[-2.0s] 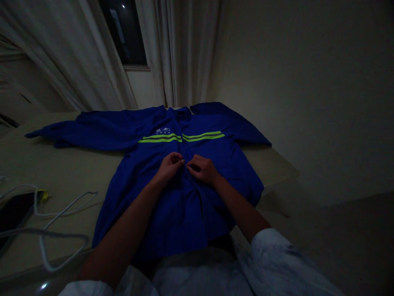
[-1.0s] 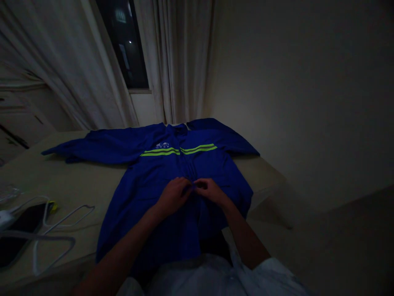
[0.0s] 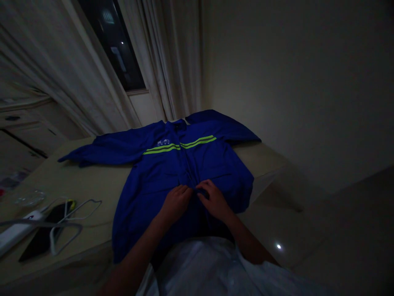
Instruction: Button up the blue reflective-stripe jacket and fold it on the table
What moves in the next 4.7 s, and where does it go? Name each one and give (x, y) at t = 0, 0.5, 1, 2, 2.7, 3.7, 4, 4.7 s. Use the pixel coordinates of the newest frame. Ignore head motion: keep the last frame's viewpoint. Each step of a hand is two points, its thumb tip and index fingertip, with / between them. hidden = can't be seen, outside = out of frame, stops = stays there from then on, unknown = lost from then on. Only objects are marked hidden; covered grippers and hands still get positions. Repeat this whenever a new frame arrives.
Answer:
left hand: (188, 194)/(193, 196) (189, 192)/(193, 187) (187, 191)/(191, 187) (188, 193)/(194, 187) (188, 193)/(193, 189) (187, 190)/(190, 190) (189, 190)/(189, 188) (189, 188)/(187, 185)

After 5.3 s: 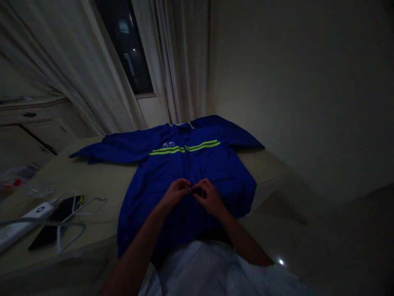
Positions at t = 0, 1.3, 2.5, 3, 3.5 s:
left hand: (192, 189)/(190, 185) (197, 200)/(199, 186) (186, 136)/(185, 132) (184, 129)/(182, 127) (187, 131)/(186, 131)
right hand: (194, 194)/(193, 190) (237, 144)/(236, 143) (237, 148)/(236, 147) stops

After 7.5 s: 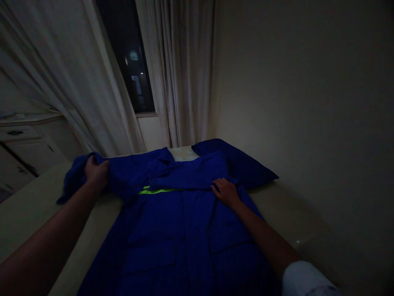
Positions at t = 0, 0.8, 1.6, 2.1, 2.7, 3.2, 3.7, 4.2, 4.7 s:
blue reflective-stripe jacket: (183, 220) (185, 212) (182, 218) (177, 222) (170, 204) (176, 197) (174, 272) (257, 233) (238, 161)
left hand: (125, 159)/(117, 148) (152, 177)/(147, 179) (141, 222)/(135, 202) outside (58, 232)/(60, 211) (117, 216)/(108, 220) (96, 251)/(96, 252) (179, 270)/(178, 245) (190, 215)/(187, 204)
right hand: (212, 186)/(212, 183) (215, 170)/(220, 160) (219, 184)/(225, 170) (261, 245)/(263, 222) (246, 152)/(250, 147) (225, 186)/(235, 181) (243, 222)/(240, 213) (271, 156)/(273, 147) (198, 171)/(199, 166)

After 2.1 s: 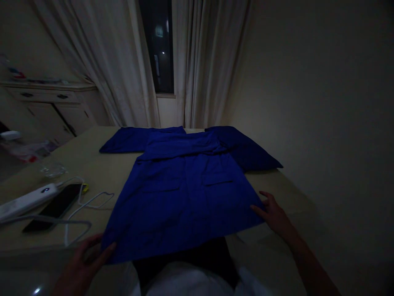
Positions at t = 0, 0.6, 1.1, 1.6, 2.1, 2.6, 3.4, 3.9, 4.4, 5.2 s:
blue reflective-stripe jacket: (187, 183) (184, 165) (186, 167) (181, 213) (251, 199) (247, 144) stops
blue reflective-stripe jacket: (137, 139) (137, 139) (137, 139) (137, 139) (137, 139) (137, 139) (173, 146) (190, 172) (197, 145) (195, 188)
left hand: (111, 245)/(105, 239) (120, 153)/(117, 145) (144, 166)/(136, 169) (132, 181)/(131, 185) (190, 199)/(188, 191) (198, 177)/(196, 171) (201, 166)/(203, 167) (157, 154)/(157, 153) (132, 150)/(143, 149) (162, 148)/(162, 149)
right hand: (252, 205)/(258, 194) (257, 130)/(261, 128) (231, 163)/(241, 161) (242, 186)/(240, 182) (279, 138)/(282, 131) (209, 148)/(211, 144) unknown

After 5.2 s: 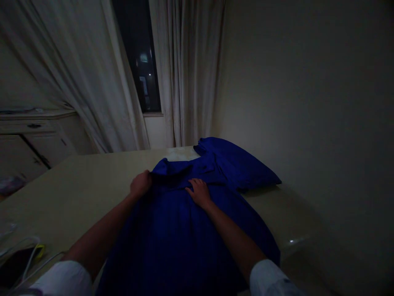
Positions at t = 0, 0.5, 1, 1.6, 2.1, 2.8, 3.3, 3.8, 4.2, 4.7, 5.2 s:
blue reflective-stripe jacket: (188, 226) (190, 219) (183, 224) (177, 227) (183, 214) (185, 211) (185, 212) (184, 213) (187, 215) (188, 207) (188, 206)
left hand: (148, 175)/(148, 176) (183, 182)/(185, 181) (116, 164)/(103, 158) (136, 183)/(133, 179) (145, 184)/(142, 180) (145, 184)/(142, 180) (145, 184)/(142, 180) (145, 184)/(144, 178) (147, 185)/(149, 179) (177, 172)/(181, 164) (181, 171)/(182, 165)
right hand: (185, 188)/(187, 181) (193, 184)/(194, 176) (188, 185)/(189, 179) unknown

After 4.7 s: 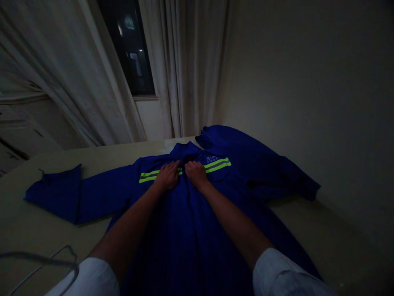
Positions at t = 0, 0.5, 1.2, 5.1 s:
blue reflective-stripe jacket: (191, 218) (193, 219) (197, 247) (202, 290)
left hand: (176, 172)/(180, 161) (181, 170)/(182, 162) (191, 188)/(187, 179) outside
right hand: (187, 167)/(186, 167) (186, 178)/(184, 176) outside outside

